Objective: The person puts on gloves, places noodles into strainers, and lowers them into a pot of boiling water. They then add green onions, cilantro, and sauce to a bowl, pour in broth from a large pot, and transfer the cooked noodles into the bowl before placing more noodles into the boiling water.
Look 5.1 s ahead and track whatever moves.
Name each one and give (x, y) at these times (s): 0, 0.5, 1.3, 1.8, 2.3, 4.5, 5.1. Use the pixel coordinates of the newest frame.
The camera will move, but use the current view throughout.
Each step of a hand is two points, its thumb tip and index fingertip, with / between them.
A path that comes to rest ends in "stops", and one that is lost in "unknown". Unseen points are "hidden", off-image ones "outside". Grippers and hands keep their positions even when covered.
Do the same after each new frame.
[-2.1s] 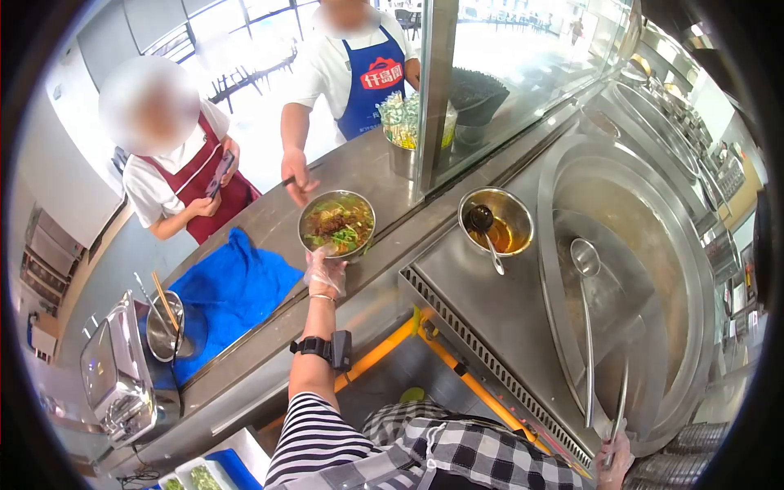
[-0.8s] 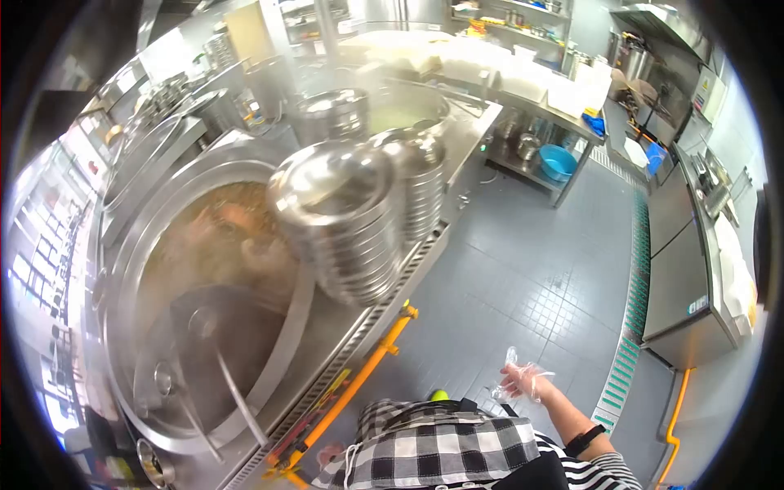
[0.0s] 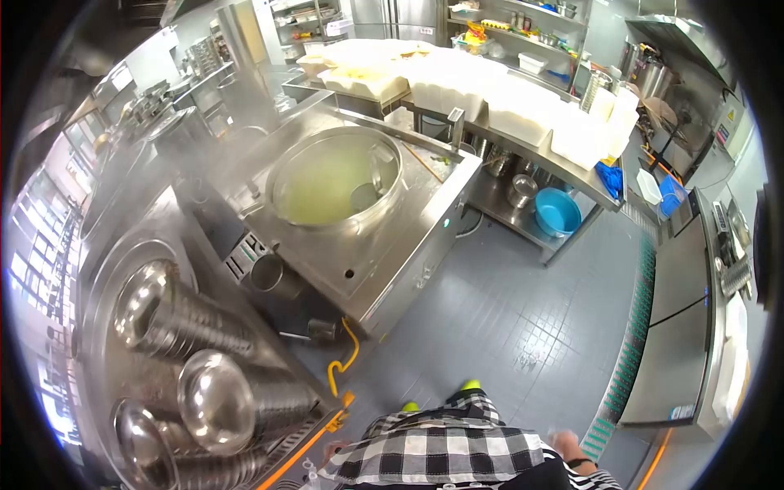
left hand: (350, 445)/(348, 441) (421, 348)/(414, 349) (382, 139)/(368, 130) (389, 141)/(377, 142) (393, 152)/(380, 157) unknown
right hand: (548, 442)/(552, 438) (514, 224)/(515, 228) (410, 64)/(415, 68) (378, 93)/(375, 94) (385, 58)/(387, 59) unknown

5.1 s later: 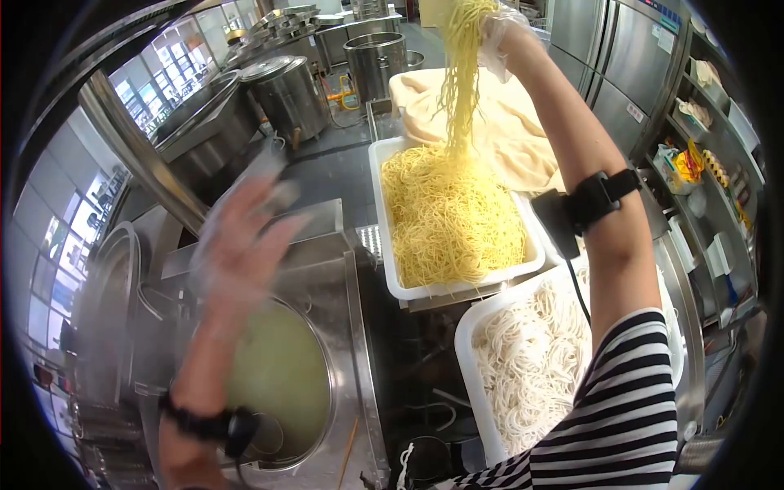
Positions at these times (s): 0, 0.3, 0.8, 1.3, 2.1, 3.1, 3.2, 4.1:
metal noodle strainer basket: (426, 462) (426, 462) (426, 462) (426, 462) (426, 462) (426, 462) (427, 439) (321, 344)
handful of yellow noodles: (463, 55) (451, 55) (445, 96) (329, 299) (228, 453) hidden hidden hidden
left hand: (257, 230)/(259, 177) (473, 133)/(441, 113) (415, 69)/(440, 58) (314, 299)/(309, 252) (219, 478)/(214, 465) (358, 486)/(365, 483) (327, 479)/(333, 476) (138, 427)/(133, 430)
right hand: (474, 42)/(474, 35) (471, 26)/(464, 17) (458, 106)/(448, 86) (328, 219)/(305, 239) (213, 433)/(217, 418) (475, 212)/(479, 207) (480, 171)/(484, 167) (454, 125)/(454, 126)

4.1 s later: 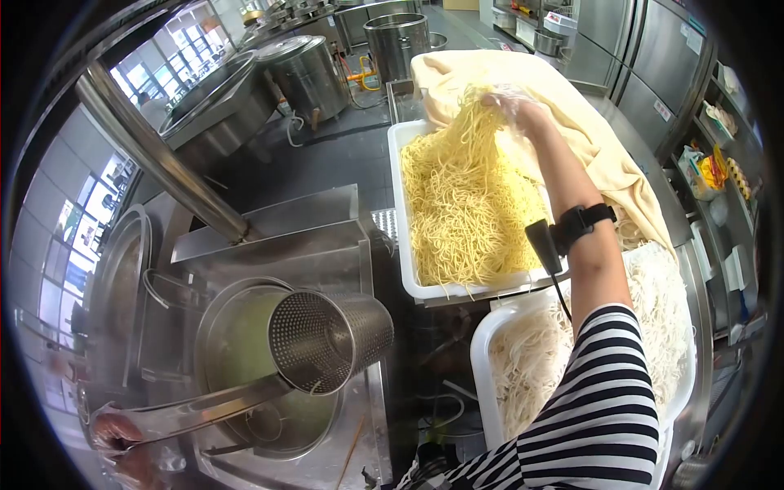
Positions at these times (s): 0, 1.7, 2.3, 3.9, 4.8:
metal noodle strainer basket: (328, 341) (406, 193) (280, 340) (308, 404) (305, 391)
handful of yellow noodles: (473, 129) (398, 49) (234, 427) hidden hidden
left hand: (135, 431)/(130, 436) (205, 93)/(227, 92) (95, 401)/(100, 399) outside outside
right hand: (481, 111)/(481, 112) outside (275, 374)/(285, 354) (277, 429)/(280, 427) (349, 481)/(346, 477)

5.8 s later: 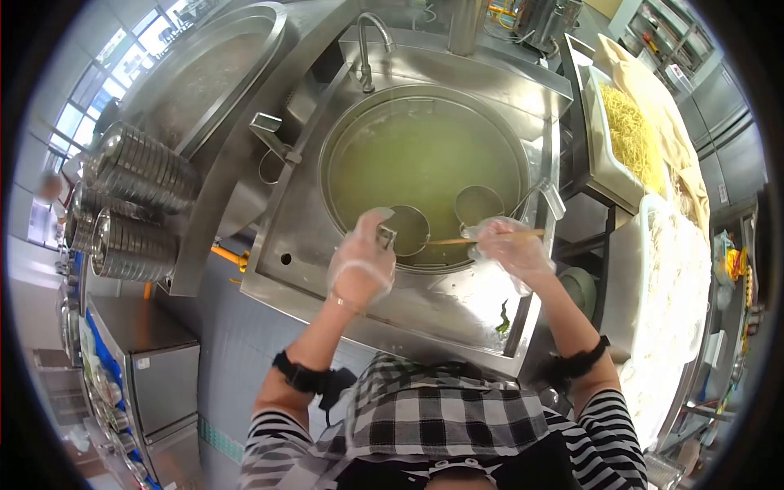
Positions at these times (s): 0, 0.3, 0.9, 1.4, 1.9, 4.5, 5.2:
metal noodle strainer basket: (405, 230) (403, 221) (402, 225) (401, 220) (398, 211) (380, 214) (380, 214)
metal noodle strainer basket: (274, 167) (274, 167) (274, 167) (274, 167) (274, 167) (259, 135) (399, 35)
long wooden chopstick: (486, 238) (445, 211) hidden hidden hidden (445, 284) (445, 284)
left hand: (384, 242)/(377, 218) (361, 183)/(368, 175) (378, 195)/(384, 191) (364, 179)/(371, 177) (363, 179)/(368, 174) (206, 135)/(208, 128) unknown
right hand: (489, 235)/(487, 236) (451, 208)/(447, 211) (430, 213)/(434, 211) (437, 190)/(440, 195) (417, 209)/(420, 212) (619, 245)/(614, 239) (637, 109)/(644, 108)

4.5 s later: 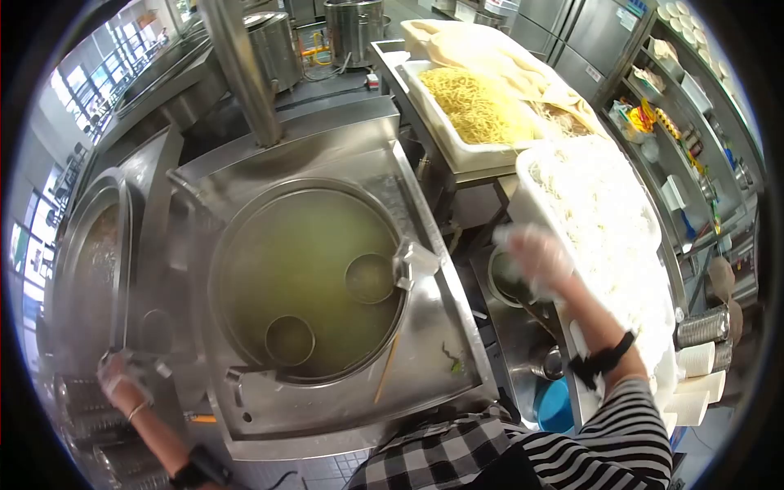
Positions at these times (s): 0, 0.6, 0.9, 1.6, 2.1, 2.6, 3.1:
metal noodle strainer basket: (157, 331) (192, 200) (291, 118) (391, 103) (429, 77) (451, 82) (459, 66)
handful of yellow noodles: hidden hidden (470, 75) (472, 87) outside (448, 100) (494, 12)
right hand: (510, 242)/(503, 236) (467, 75)/(474, 67) (475, 56)/(475, 59) (478, 73)/(479, 72) outside (456, 76)/(455, 75) outside

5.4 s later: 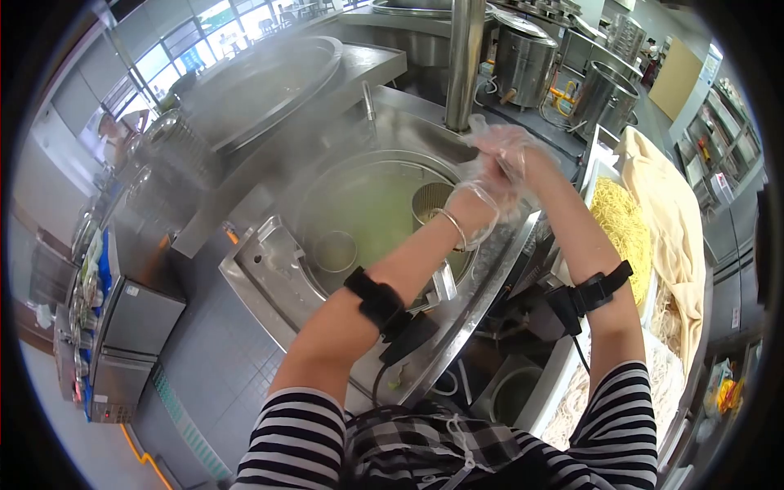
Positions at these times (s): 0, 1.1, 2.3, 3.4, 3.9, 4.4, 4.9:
metal noodle strainer basket: (420, 275) (420, 275) (420, 275) (420, 275) (411, 283) (385, 284) (381, 287)
metal noodle strainer basket: (435, 206) (445, 235) stops
handful of yellow noodles: hidden hidden hidden hidden (408, 294) (368, 284) (362, 284)
long wooden chopstick: hidden (392, 323) (364, 369) (497, 373) (451, 311) (409, 284) (405, 283)
green vegetable scrap: (394, 379) (394, 379) (442, 405) hidden hidden hidden hidden
left hand: (514, 180)/(518, 175) (357, 333)/(356, 329) (331, 397)/(336, 395) (414, 365)/(423, 360) (387, 324)/(382, 321) (350, 355)/(348, 350) (347, 334)/(349, 324)
right hand: (477, 134)/(478, 144) (495, 186)/(499, 175) (438, 410)/(441, 405) (458, 403)/(447, 400) (467, 345)/(466, 339) (406, 294)/(407, 290) (409, 291)/(409, 291)

